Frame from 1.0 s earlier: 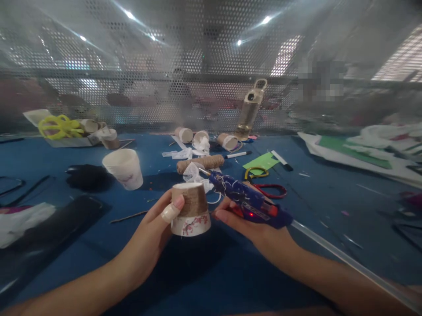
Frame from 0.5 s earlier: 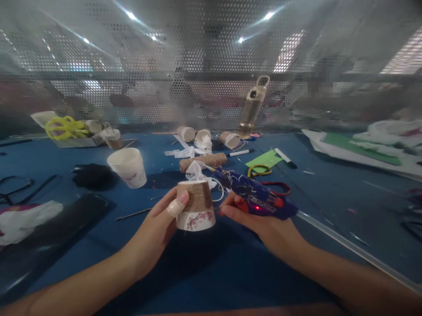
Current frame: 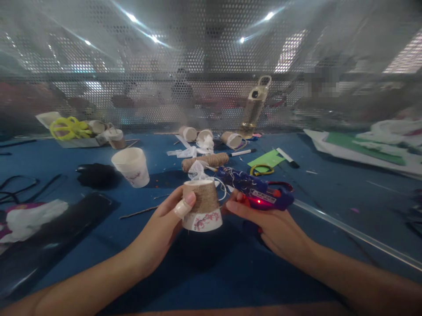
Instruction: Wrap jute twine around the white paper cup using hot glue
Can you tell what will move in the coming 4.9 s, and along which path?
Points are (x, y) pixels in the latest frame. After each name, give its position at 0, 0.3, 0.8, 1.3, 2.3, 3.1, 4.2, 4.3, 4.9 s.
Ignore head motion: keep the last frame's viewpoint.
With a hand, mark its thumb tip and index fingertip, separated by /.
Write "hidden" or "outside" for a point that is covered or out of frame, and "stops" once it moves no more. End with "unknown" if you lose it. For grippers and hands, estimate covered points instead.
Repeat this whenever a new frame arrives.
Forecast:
twine-wrapped paper cup: (201, 205) (202, 205) (204, 207) (202, 208) (186, 190) (183, 189) stops
blue hot glue gun: (255, 189) (253, 189) (253, 190) (252, 196) (268, 216) (266, 223) (263, 222) (262, 220) (259, 209)
left hand: (194, 190)/(204, 184) (195, 191)/(205, 187) (197, 192)/(206, 184) (201, 197)/(208, 185) (176, 180)/(187, 167) (177, 184)/(184, 169) (173, 179)/(184, 166) (171, 178)/(181, 165) (173, 174)/(185, 167)
right hand: (228, 200)/(229, 207) (228, 202)/(231, 205) (227, 202)/(232, 205) (224, 205)/(233, 204) (235, 214)/(245, 221) (242, 219)/(255, 227) (241, 222)/(257, 229) (241, 222)/(257, 227) (239, 212)/(251, 220)

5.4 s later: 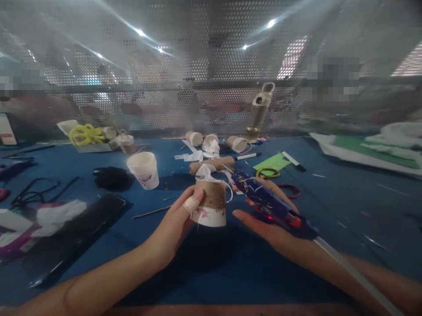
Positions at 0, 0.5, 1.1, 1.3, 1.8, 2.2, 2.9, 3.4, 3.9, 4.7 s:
twine-wrapped paper cup: (210, 203) (207, 199) (208, 200) (210, 201) (213, 201) (215, 204) (208, 201) (206, 197) (207, 201) (195, 189)
blue hot glue gun: (272, 205) (273, 211) (275, 193) (273, 193) (270, 194) (269, 196) (272, 208) (259, 193) (297, 186) (282, 221)
jute twine spool: (212, 165) (212, 165) (212, 165) (212, 165) (212, 165) (212, 165) (212, 165) (212, 165) (216, 170) (224, 175)
left hand: (199, 186)/(213, 183) (198, 185)/(211, 184) (204, 187)/(210, 184) (204, 189)/(212, 188) (204, 189)/(215, 190) (206, 190)/(220, 192) (203, 189)/(217, 188) (198, 185)/(211, 185) (194, 184)/(218, 188) (185, 178)/(192, 167)
right hand: (236, 211)/(243, 186) (235, 212)/(241, 208) (239, 198)/(246, 201) (238, 199)/(244, 203) (236, 201)/(243, 203) (235, 204)/(243, 204) (236, 212)/(244, 208) (234, 201)/(240, 196) (252, 189)/(261, 189) (245, 215)/(256, 225)

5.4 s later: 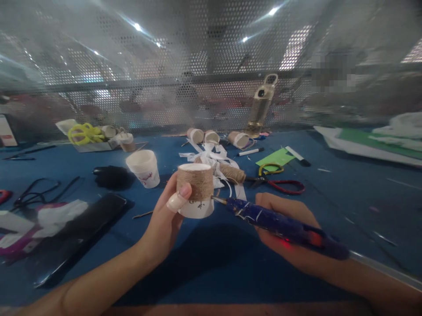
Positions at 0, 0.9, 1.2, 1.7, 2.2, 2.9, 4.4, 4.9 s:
twine-wrapped paper cup: (196, 190) (196, 188) (196, 188) (196, 188) (197, 187) (210, 195) (214, 198) (219, 204)
blue hot glue gun: (284, 227) (280, 225) (277, 221) (275, 219) (274, 219) (264, 189) (276, 187) (272, 189)
left hand: (186, 182)/(194, 167) (191, 182)/(196, 168) (186, 180)/(196, 167) (185, 177)/(197, 168) (187, 176)/(198, 169) (201, 182)/(213, 178) (204, 184)/(215, 181) (207, 189)/(219, 183)
right hand: (256, 222)/(273, 230) (257, 222)/(272, 228) (256, 219)/(270, 226) (256, 219)/(271, 227) (253, 221)/(269, 227) (235, 205)/(236, 183) (242, 197)/(245, 199) (239, 201)/(246, 201)

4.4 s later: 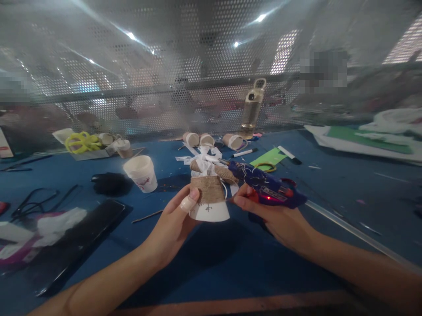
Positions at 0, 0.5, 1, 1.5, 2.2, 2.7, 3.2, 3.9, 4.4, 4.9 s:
twine-wrapped paper cup: (209, 198) (214, 204) (207, 195) (198, 197) (188, 193) (188, 193) (188, 192) stops
blue hot glue gun: (266, 185) (263, 187) (262, 190) (265, 202) (266, 215) (264, 217) (263, 217) (262, 216) (262, 215) (268, 211)
left hand: (198, 186)/(210, 182) (202, 191)/(214, 184) (199, 188)/(213, 186) (191, 180)/(206, 181) (178, 181)/(188, 170) (184, 183)/(188, 171) (185, 184)/(190, 171) (181, 179)/(189, 173) (178, 178)/(187, 176) (178, 173)/(186, 172)
right hand: (235, 197)/(238, 199) (233, 200)/(240, 201) (232, 202)/(240, 198) (233, 209)/(236, 202) (239, 215)/(237, 213) (240, 219)/(233, 215) unknown

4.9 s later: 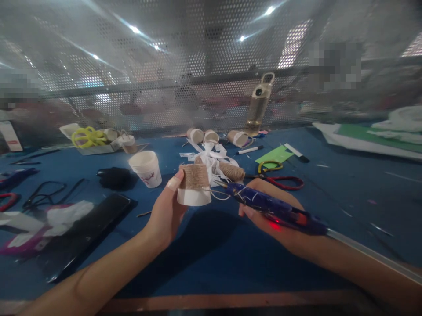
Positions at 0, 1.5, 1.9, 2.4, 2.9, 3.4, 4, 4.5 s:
twine-wrapped paper cup: (194, 185) (208, 197) (211, 198) (215, 199) (216, 200) (217, 200) (216, 198) (217, 203)
blue hot glue gun: (276, 208) (270, 189) (268, 186) (268, 183) (266, 183) (267, 183) (266, 184) (263, 186)
left hand: (183, 169)/(191, 168) (199, 180)/(208, 180) (203, 180)/(210, 180) (206, 181)/(212, 179) (206, 184)/(209, 179) (204, 186)/(209, 179) (202, 185)/(208, 177) (207, 186)/(218, 178)
right hand: (246, 209)/(246, 211) (237, 202)/(245, 199) (238, 198)/(244, 203) (239, 196)/(243, 198) (238, 197)/(243, 197) (239, 197)/(245, 198) (239, 197)/(245, 202) (238, 199)/(243, 197)

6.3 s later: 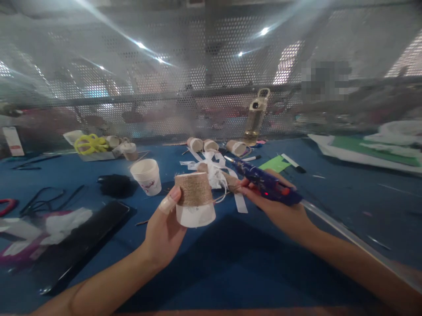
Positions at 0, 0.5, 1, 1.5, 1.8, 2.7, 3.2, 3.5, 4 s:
twine-wrapped paper cup: (194, 199) (190, 192) (192, 193) (196, 197) stops
blue hot glue gun: (265, 183) (282, 205) (283, 216) (279, 224) (279, 234) (275, 231) (274, 229) (273, 235) (272, 231)
jute twine spool: (227, 180) (238, 195) (241, 191) stops
left hand: (183, 186)/(195, 174) (178, 179)/(191, 175) (176, 182)/(190, 173) (180, 185)/(190, 170) (185, 189)/(187, 169) (188, 187)/(186, 168) (183, 186)/(191, 175) (187, 189)/(194, 175) (182, 186)/(192, 176)
right hand: (239, 187)/(248, 184) (246, 209)/(252, 203) (247, 216)/(256, 223) (250, 225)/(265, 234) (253, 231)/(270, 237) (255, 228)/(272, 234) (255, 228)/(271, 233) (252, 232)/(271, 236) (254, 228)/(271, 234)

